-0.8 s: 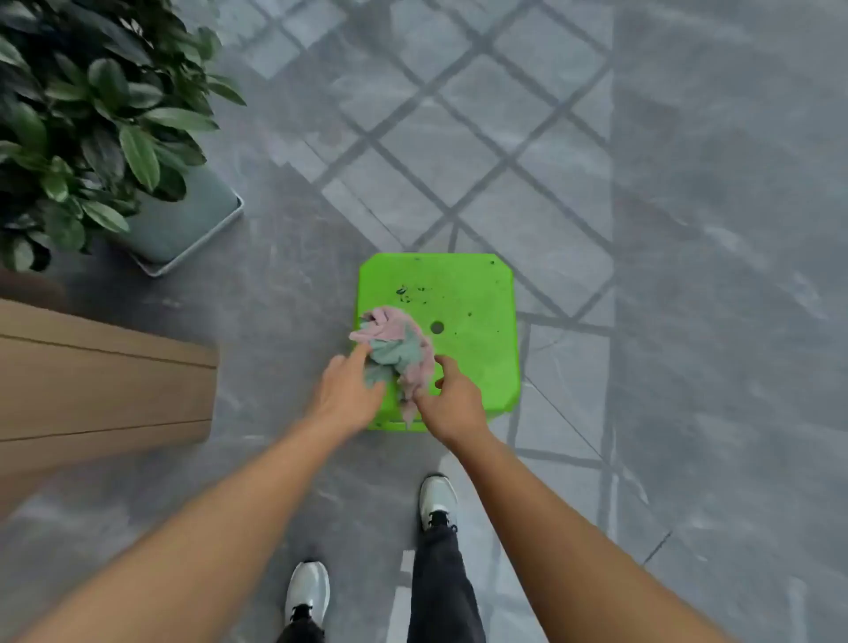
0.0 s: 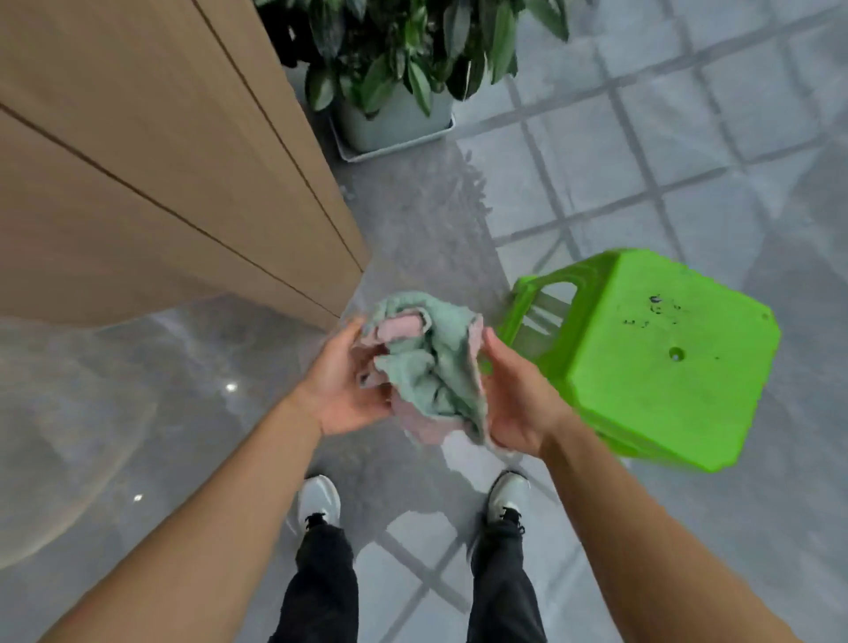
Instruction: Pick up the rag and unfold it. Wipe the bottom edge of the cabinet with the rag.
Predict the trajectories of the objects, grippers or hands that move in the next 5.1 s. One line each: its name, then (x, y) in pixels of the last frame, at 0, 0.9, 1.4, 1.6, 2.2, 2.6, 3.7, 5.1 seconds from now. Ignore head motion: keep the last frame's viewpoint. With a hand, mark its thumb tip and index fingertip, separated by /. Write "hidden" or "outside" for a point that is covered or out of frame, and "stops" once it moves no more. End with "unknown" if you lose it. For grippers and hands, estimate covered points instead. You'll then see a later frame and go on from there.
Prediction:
green and pink rag: (427, 365) (364, 367) (348, 328) (353, 318) (356, 318) (361, 313) (332, 342) (333, 335)
left hand: (380, 320)/(420, 336) (325, 376)/(307, 358) (327, 353)/(306, 339) (361, 362)/(350, 338) (367, 362)/(353, 339) (369, 367)/(358, 342) (339, 349)/(304, 335) (319, 356)/(307, 327)
right hand: (476, 334)/(437, 345) (393, 350)/(402, 340) (362, 325)/(364, 310) (349, 331)/(355, 309) (359, 326)/(361, 304) (356, 326)/(362, 302) (336, 358)/(345, 321) (336, 344)/(347, 305)

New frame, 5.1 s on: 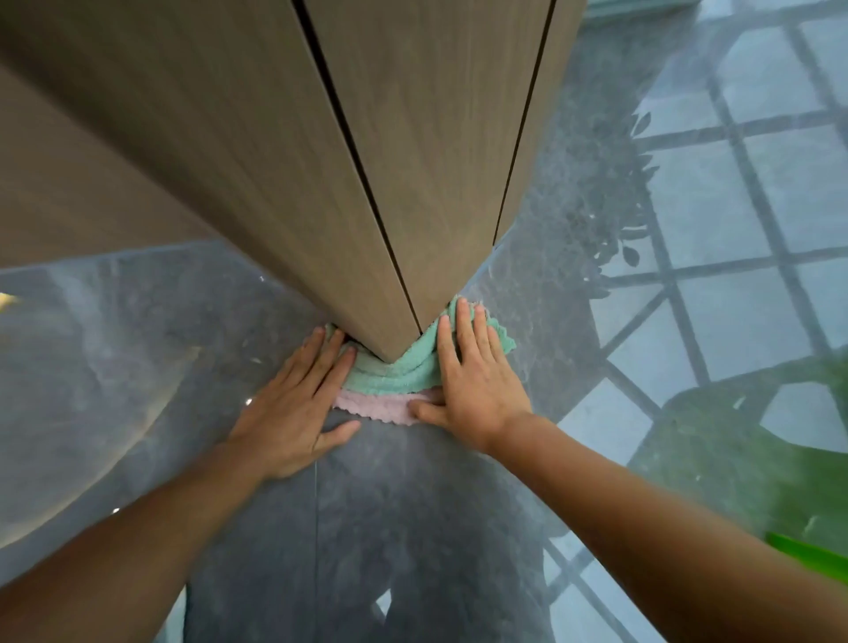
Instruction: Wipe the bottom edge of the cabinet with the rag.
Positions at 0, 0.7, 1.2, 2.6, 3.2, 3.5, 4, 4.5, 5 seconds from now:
green and pink rag: (400, 374) (385, 385) (361, 375) (346, 356) (478, 298) (482, 288) (396, 367) (394, 370) hidden
left hand: (358, 415)/(347, 344) (335, 359)/(315, 315) (318, 334)/(278, 285) (357, 361)/(298, 319) (526, 403)/(458, 346) (489, 399)/(449, 336) (339, 430)/(330, 374) (360, 354)/(359, 345) unknown
right hand: (406, 398)/(447, 310) (404, 405)/(422, 335) (373, 515)/(371, 409) (358, 466)/(363, 387) (507, 305)/(502, 267) (515, 293)/(508, 260) (379, 439)/(395, 397) (415, 356)/(421, 355) unknown

